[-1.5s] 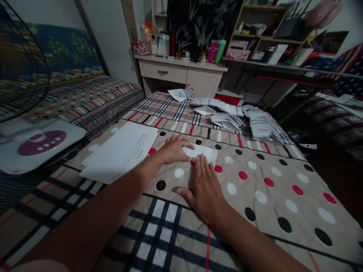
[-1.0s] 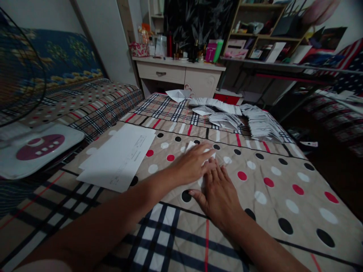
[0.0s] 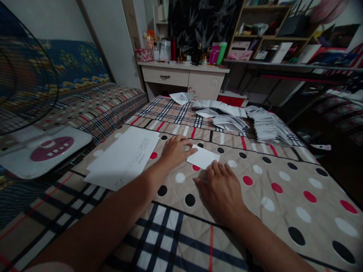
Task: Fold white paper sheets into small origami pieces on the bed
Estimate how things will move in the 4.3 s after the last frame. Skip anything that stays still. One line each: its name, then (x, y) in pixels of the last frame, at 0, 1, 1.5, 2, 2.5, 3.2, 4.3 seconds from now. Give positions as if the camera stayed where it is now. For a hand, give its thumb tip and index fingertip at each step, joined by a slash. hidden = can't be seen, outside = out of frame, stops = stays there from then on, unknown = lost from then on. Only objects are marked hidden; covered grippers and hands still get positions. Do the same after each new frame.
small folded white paper: (203, 158) (205, 165) (214, 157) (215, 147) (215, 148) (214, 150) (207, 151)
left hand: (195, 149)/(192, 144) (198, 144)/(192, 155) (204, 154)/(194, 162) (199, 150)/(198, 137) (198, 148)/(200, 141) (199, 151)/(201, 149) (189, 153)/(202, 149)
right hand: (198, 178)/(208, 168) (215, 161)/(215, 167) (223, 156)/(224, 161) (225, 156)/(226, 157) (225, 156)/(225, 158) (223, 157)/(225, 156) (227, 168)/(217, 166)

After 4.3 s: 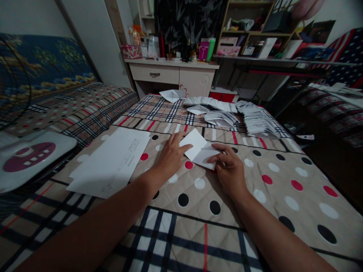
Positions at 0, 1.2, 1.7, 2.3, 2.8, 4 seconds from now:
left hand: (181, 151)/(193, 146) (195, 170)/(200, 169) (198, 168)/(198, 171) (195, 168)/(199, 170) (194, 162)/(186, 165) (195, 155)/(189, 156)
right hand: (219, 163)/(209, 162) (213, 160)/(211, 158) (210, 163)/(213, 164) stops

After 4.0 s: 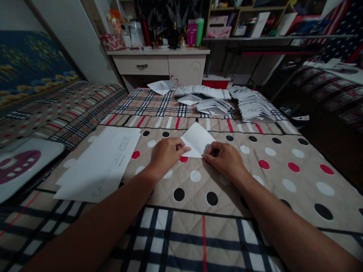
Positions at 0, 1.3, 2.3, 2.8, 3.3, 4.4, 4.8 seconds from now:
left hand: (189, 148)/(183, 149) (200, 155)/(188, 148) (175, 155)/(189, 151) (189, 155)/(192, 152) (190, 152)/(188, 151) (191, 155)/(192, 155) (195, 156)/(192, 156)
right hand: (205, 156)/(208, 158) (205, 155)/(208, 157) (209, 154)/(210, 149) (214, 148)/(213, 138) (212, 156)/(205, 141) (204, 153)/(203, 156) (205, 149)/(208, 150)

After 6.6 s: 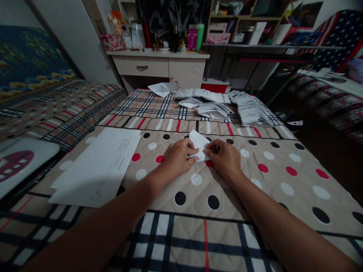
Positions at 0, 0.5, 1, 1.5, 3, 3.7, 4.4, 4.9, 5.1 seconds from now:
small folded white paper: (199, 145) (198, 142) (205, 146) (204, 147) (203, 144) (202, 166) (198, 162) (201, 167) (204, 166)
left hand: (197, 158)/(200, 152) (196, 158)/(199, 156) (194, 159)/(202, 153) (197, 155)/(198, 151) (198, 158)/(187, 158) (191, 150)/(189, 157) (199, 144)/(203, 146) (199, 160)/(197, 156) (197, 168)/(194, 169)
right hand: (206, 150)/(208, 149) (202, 152)/(199, 143) (189, 187)/(203, 153) (189, 185)/(203, 154) (190, 182)/(203, 154) (223, 148)/(228, 137) (213, 154)/(214, 160) (216, 160)/(216, 158) (218, 162)/(216, 160)

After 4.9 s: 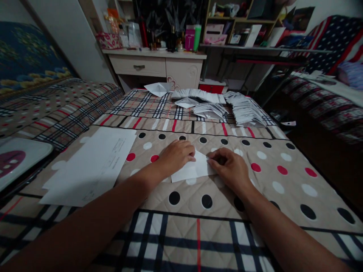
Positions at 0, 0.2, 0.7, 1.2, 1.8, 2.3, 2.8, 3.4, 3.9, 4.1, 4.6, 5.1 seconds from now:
small folded white paper: (196, 166) (198, 165) (197, 165) (196, 164) (193, 164) (193, 165) (193, 164) (196, 162) (194, 156) (196, 156) (195, 166) (193, 167)
left hand: (194, 159)/(192, 156) (191, 168)/(189, 168) (193, 183)/(189, 169) (186, 169)/(189, 169) (183, 164)/(178, 165) (179, 164)/(172, 166) (175, 167)/(184, 168) (176, 170)/(180, 170) (176, 161)/(184, 160) (178, 150)/(176, 153) (178, 161)/(174, 159) (183, 159)/(181, 154)
right hand: (211, 160)/(210, 157) (213, 161)/(210, 160) (213, 175)/(207, 163) (212, 170)/(207, 163) (210, 159)/(210, 161) (209, 160)/(214, 161) (217, 161)/(210, 160) (220, 175)/(208, 162) (212, 159)/(209, 160) (219, 150)/(218, 153) (208, 158)/(213, 161) (204, 160)/(206, 157)

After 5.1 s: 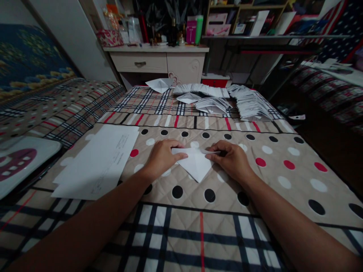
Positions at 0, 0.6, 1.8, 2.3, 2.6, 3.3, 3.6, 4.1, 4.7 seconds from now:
small folded white paper: (196, 162) (198, 165) (199, 165) (198, 166) (198, 166) (197, 165) (197, 164) (201, 172) (197, 177)
left hand: (186, 155)/(184, 149) (180, 157)/(183, 160) (178, 160)/(183, 162) (179, 161)/(183, 162) (178, 164)/(183, 165) (185, 164)/(184, 156) (186, 160)/(185, 156) (197, 170)/(196, 166) (195, 180)/(192, 177)
right hand: (207, 155)/(209, 152) (217, 157)/(209, 158) (220, 158)/(211, 157) (223, 157)/(210, 158) (221, 158)/(210, 159) (206, 161)/(208, 153) (206, 160)/(210, 159) (208, 174)/(208, 172) (204, 175)/(204, 172)

